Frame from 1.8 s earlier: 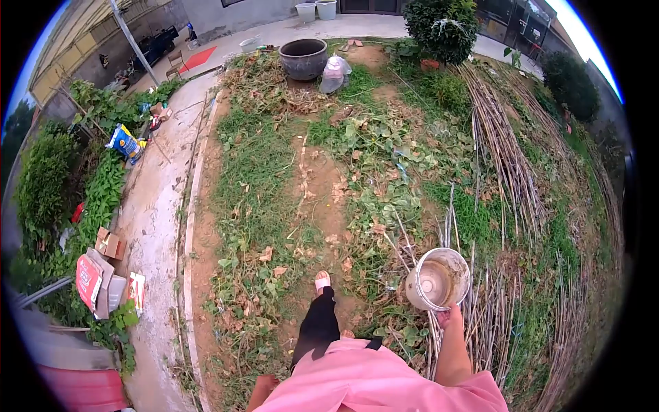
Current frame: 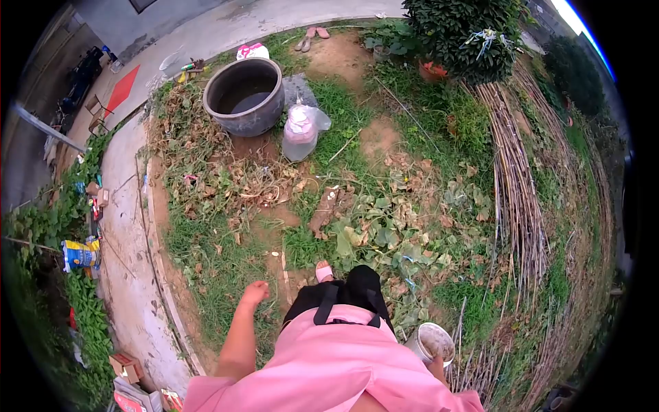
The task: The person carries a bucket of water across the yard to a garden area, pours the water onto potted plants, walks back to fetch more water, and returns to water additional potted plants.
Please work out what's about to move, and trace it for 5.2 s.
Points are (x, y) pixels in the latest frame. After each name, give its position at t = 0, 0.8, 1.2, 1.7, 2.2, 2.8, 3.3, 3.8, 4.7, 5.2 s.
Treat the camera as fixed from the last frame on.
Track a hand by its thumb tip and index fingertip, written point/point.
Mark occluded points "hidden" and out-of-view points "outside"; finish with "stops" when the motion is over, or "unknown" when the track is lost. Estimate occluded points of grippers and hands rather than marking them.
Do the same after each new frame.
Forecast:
small dirty white bucket: (430, 345) (464, 155) (462, 92) (469, 79) (396, 33) (375, 11) (372, 6) (365, 3) (354, 1) outside
left hand: (266, 284)/(268, 287) (347, 199)/(346, 204) (351, 140)/(349, 145) (350, 53)/(349, 58) (337, 41)/(337, 47) (320, 31)/(320, 32) outside outside/(294, 1) outside outside
right hand: (425, 362)/(428, 358) (473, 158)/(470, 162) (475, 104)/(475, 106) (460, 75)/(458, 80) (406, 35)/(404, 37) (383, 11)/(383, 13) (372, 4)/(373, 7) (367, 1)/(366, 3) outside/(350, 1) outside

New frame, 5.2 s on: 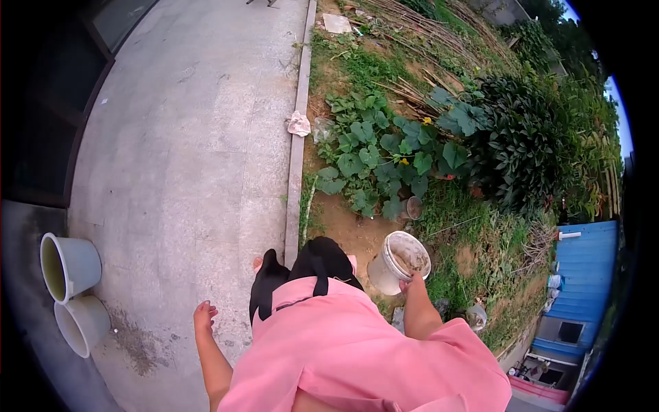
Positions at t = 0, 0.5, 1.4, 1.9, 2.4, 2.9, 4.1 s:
small dirty white bucket: (399, 263) (315, 212) (126, 193) (75, 329) (92, 372) (89, 358) (136, 364)
large white plastic tub: (82, 324) (82, 324) (82, 324) (82, 324) (82, 324) (82, 324) (89, 337)
left hand: (209, 303)/(211, 304) (202, 337)/(206, 338) (227, 343)/(234, 340) (118, 364)/(123, 361) (92, 370)/(96, 365) (91, 353)/(91, 349) (138, 357)/(138, 355)
right hand: (412, 269)/(409, 271) (335, 224)/(335, 228) (137, 180)/(141, 174) (74, 316)/(77, 313) (86, 358)/(87, 356) (59, 329)/(60, 326) (65, 335)/(63, 331)

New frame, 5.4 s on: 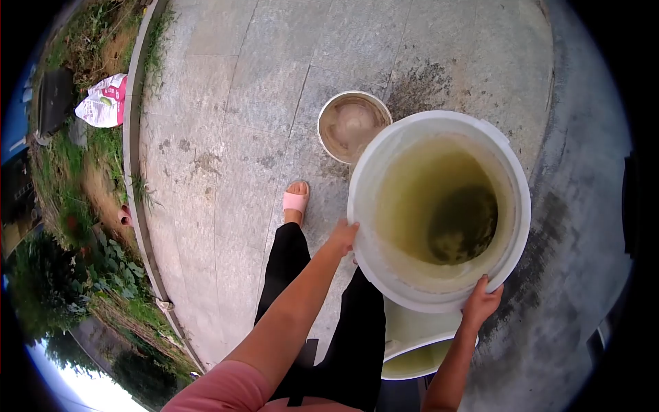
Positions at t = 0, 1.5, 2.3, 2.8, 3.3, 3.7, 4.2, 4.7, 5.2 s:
large white plastic tub: (439, 211) (440, 202) (443, 209) (456, 227) (450, 224) (443, 212) (438, 204) (435, 201) (450, 218)
left hand: (359, 222)/(356, 220) (360, 214)/(356, 213) (366, 224)/(362, 223) (386, 249)/(380, 246) (377, 242)/(372, 239) (365, 226)/(360, 224) (359, 217)/(353, 216) (358, 216)/(354, 216) (381, 235)/(367, 235)
right hand: (487, 277)/(492, 274) (492, 258)/(497, 256) (498, 268)/(503, 265) (510, 291)/(513, 289) (504, 293)/(505, 290) (499, 277)/(501, 277) (491, 264)/(494, 264) (489, 255)/(492, 258) (510, 277)/(512, 275)

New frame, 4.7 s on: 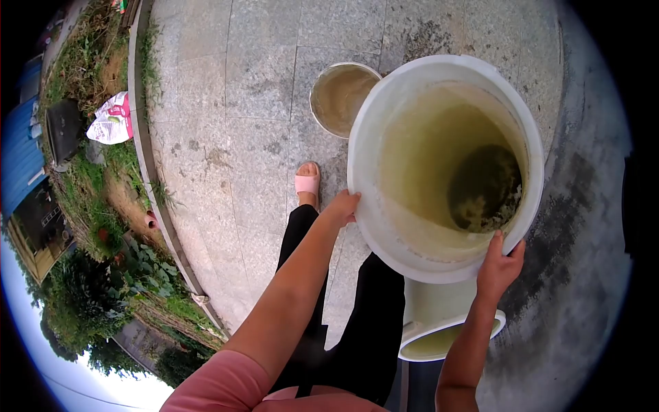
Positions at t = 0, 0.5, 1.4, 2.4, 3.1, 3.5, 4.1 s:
small dirty white bucket: (344, 100) (344, 100) (344, 100) (344, 100) (347, 99) (343, 102) (224, 171)
large white plastic tub: (446, 169) (465, 187) (503, 226) (509, 213) (509, 213) (509, 213) hidden
left hand: (360, 193)/(358, 194) (384, 212)/(372, 213) (469, 247)/(452, 229) (175, 224)/(172, 221) (320, 125)/(317, 121) (316, 128)/(313, 118) (184, 220)/(191, 201)
right hand: (500, 232)/(506, 236) (530, 258)/(533, 255) (543, 269)/(541, 269) (419, 259)/(418, 252) (375, 83)/(379, 73) (362, 79)/(362, 75) (217, 122)/(233, 118)

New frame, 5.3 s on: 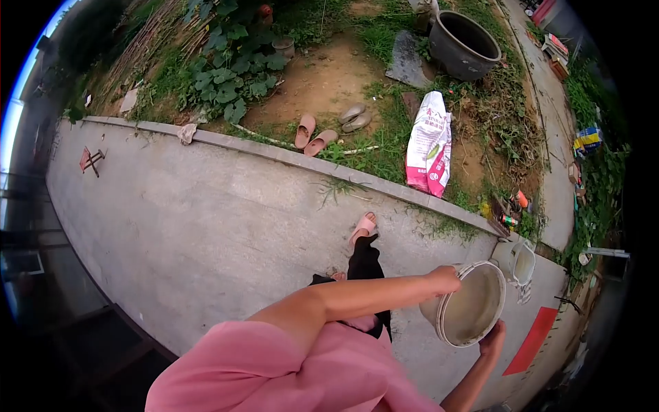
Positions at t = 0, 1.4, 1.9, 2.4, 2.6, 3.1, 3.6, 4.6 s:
small dirty white bucket: (465, 304) outside outside outside outside outside outside outside
left hand: (457, 288)/(456, 285) outside outside outside outside outside outside outside
right hand: (500, 320)/(490, 314) outside outside outside outside outside outside outside

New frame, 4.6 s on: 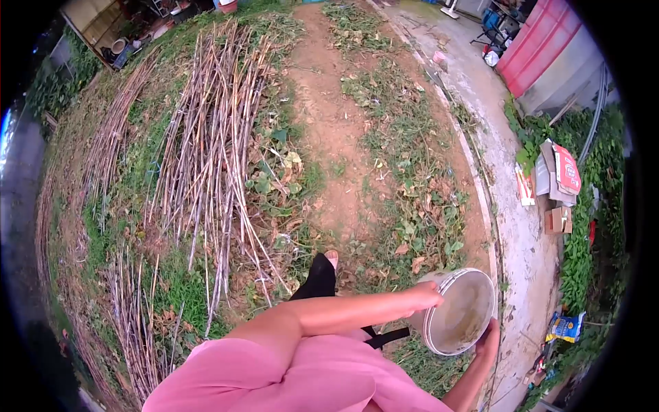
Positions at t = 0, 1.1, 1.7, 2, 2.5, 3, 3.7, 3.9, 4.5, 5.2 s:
small dirty white bucket: (455, 311) (369, 18) outside outside outside outside outside outside outside outside
left hand: (438, 303)/(440, 296) (350, 6)/(353, 11) outside outside outside outside outside outside outside outside
right hand: (496, 315)/(485, 311) (401, 19)/(397, 24) outside outside outside outside outside outside outside outside

